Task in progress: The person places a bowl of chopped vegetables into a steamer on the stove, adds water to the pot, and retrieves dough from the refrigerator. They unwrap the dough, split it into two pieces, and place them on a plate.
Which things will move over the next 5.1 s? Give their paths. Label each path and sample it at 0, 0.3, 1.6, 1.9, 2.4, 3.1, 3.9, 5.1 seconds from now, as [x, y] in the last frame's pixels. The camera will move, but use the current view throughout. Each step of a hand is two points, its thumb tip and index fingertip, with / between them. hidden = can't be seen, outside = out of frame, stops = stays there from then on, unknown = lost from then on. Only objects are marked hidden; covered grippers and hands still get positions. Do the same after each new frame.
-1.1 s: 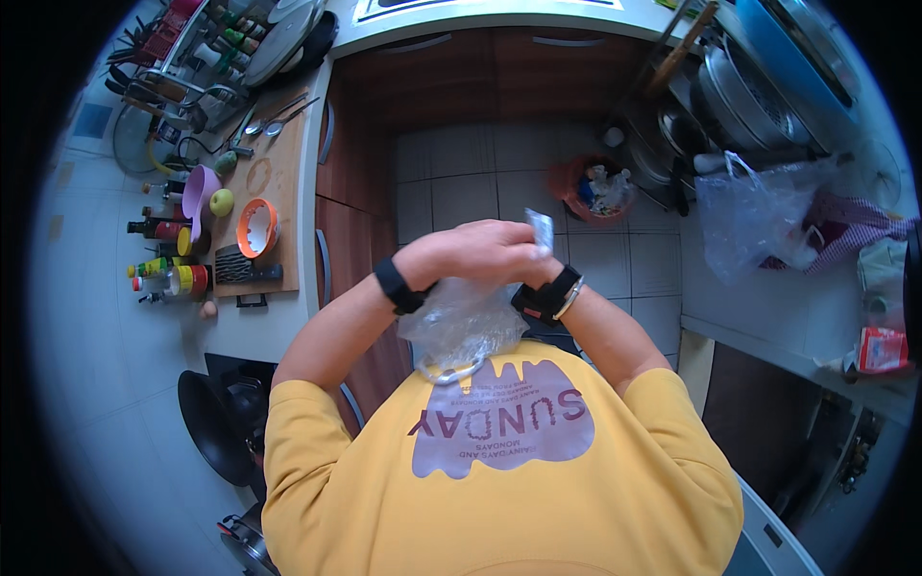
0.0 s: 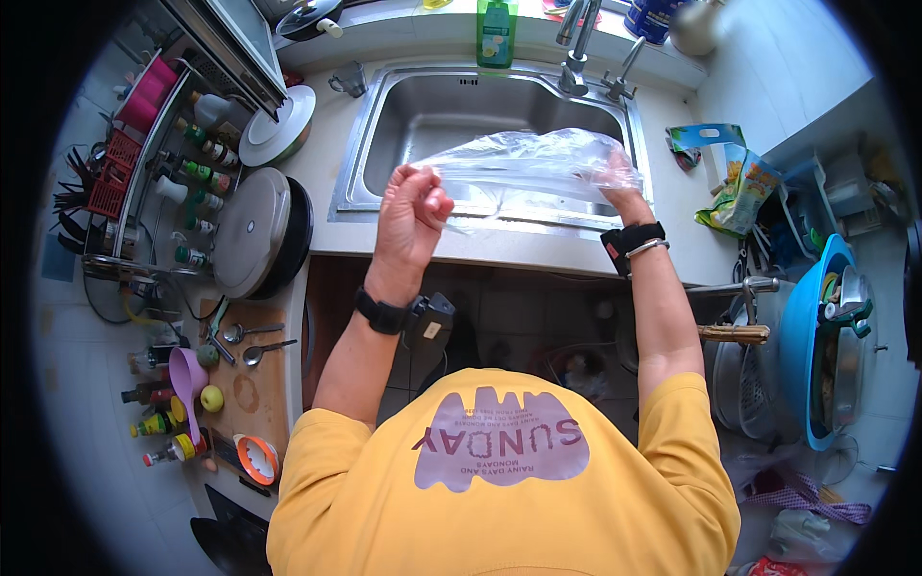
clear plastic bag: [521, 166] [514, 125] [541, 138] [519, 158] [526, 159] [563, 166] [594, 165] [591, 204]
left hand: [438, 178]/[429, 178] [409, 120]/[409, 117] [451, 111]/[455, 111] [437, 111]/[441, 117] [423, 135]/[429, 131] [465, 156]/[485, 157] [517, 221]/[508, 229] [509, 221]/[527, 209]
right hand: [576, 169]/[587, 148] [584, 114]/[607, 97] [585, 137]/[593, 136] [565, 165]/[569, 144] [579, 151]/[580, 131] [585, 186]/[590, 177] [618, 112]/[576, 91] [577, 127]/[569, 105]

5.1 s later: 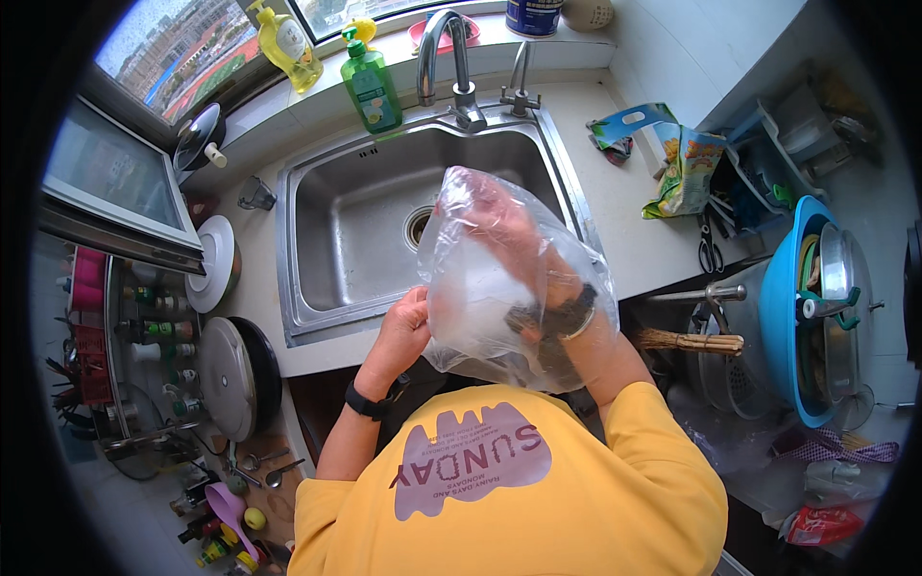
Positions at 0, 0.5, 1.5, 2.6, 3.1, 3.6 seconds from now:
clear plastic bag: [511, 281] [492, 298] [533, 417] [628, 527] [503, 519] [427, 520]
left hand: [439, 317]/[452, 299] [406, 277]/[407, 252] [409, 332]/[450, 322] [595, 524]/[635, 517] [492, 538]/[499, 513] [404, 523]/[404, 516]
right hand: [466, 214]/[453, 181] [443, 296]/[430, 270] [536, 439]/[532, 424] [650, 470]/[634, 450] [567, 485]/[560, 468] [495, 503]/[492, 499]

